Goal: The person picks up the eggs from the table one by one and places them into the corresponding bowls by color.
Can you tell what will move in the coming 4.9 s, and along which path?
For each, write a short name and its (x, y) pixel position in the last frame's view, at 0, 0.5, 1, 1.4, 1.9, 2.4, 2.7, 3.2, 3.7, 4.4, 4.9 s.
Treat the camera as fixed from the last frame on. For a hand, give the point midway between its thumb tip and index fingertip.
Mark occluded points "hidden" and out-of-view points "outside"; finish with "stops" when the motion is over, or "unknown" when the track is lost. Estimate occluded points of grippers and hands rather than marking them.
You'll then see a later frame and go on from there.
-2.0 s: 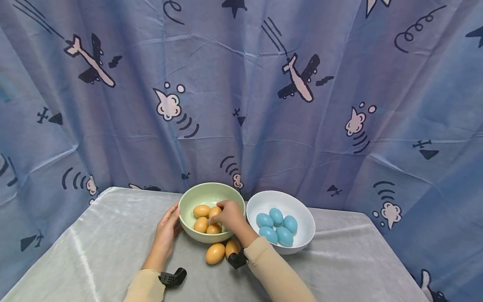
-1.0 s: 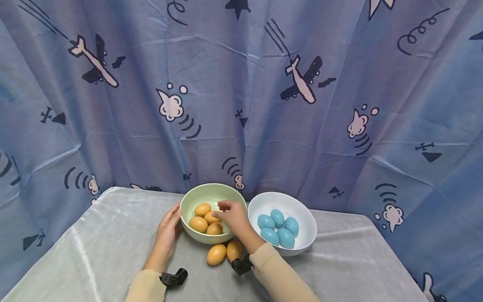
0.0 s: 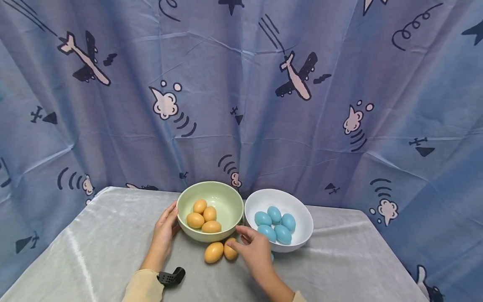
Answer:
orange egg: (231, 249) (231, 249) (231, 248) (231, 248) (233, 244) (231, 226) (227, 210) (221, 206) (221, 211) (220, 217) (222, 217)
right hand: (238, 235) (236, 247) (237, 247) (237, 246) (239, 243) (237, 225) (233, 209) (228, 207) (227, 212) (228, 216) (222, 211)

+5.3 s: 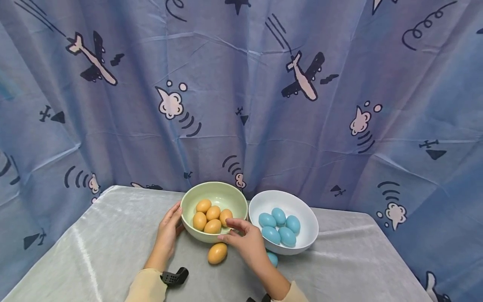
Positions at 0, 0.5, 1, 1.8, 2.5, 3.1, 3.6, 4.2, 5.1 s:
orange egg: (217, 253) (217, 253) (217, 253) (217, 253) (218, 253) (219, 256) (217, 249) (217, 214) (220, 200)
right hand: (231, 227) (233, 241) (233, 247) (228, 250) (226, 248) (225, 253) (224, 246) (224, 212) (226, 198)

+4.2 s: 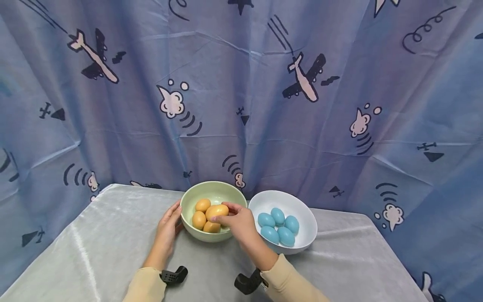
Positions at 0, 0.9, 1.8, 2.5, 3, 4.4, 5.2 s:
orange egg: (217, 213) (220, 200) (221, 202) (219, 206) stops
right hand: (224, 211) (226, 197) (227, 200) (227, 201) (235, 202) (285, 254) (278, 259)

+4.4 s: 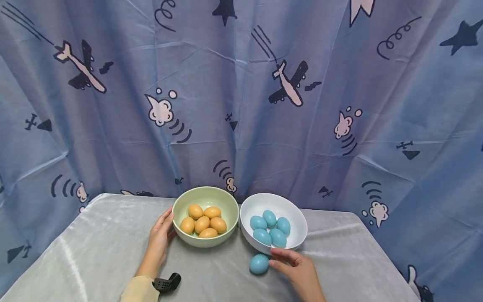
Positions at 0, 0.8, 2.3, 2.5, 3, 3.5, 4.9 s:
blue egg: (259, 264) (259, 264) (256, 273) (256, 273) (257, 270) (267, 231) hidden
right hand: (277, 254) (271, 260) (263, 270) (262, 270) (265, 269) (276, 232) unknown

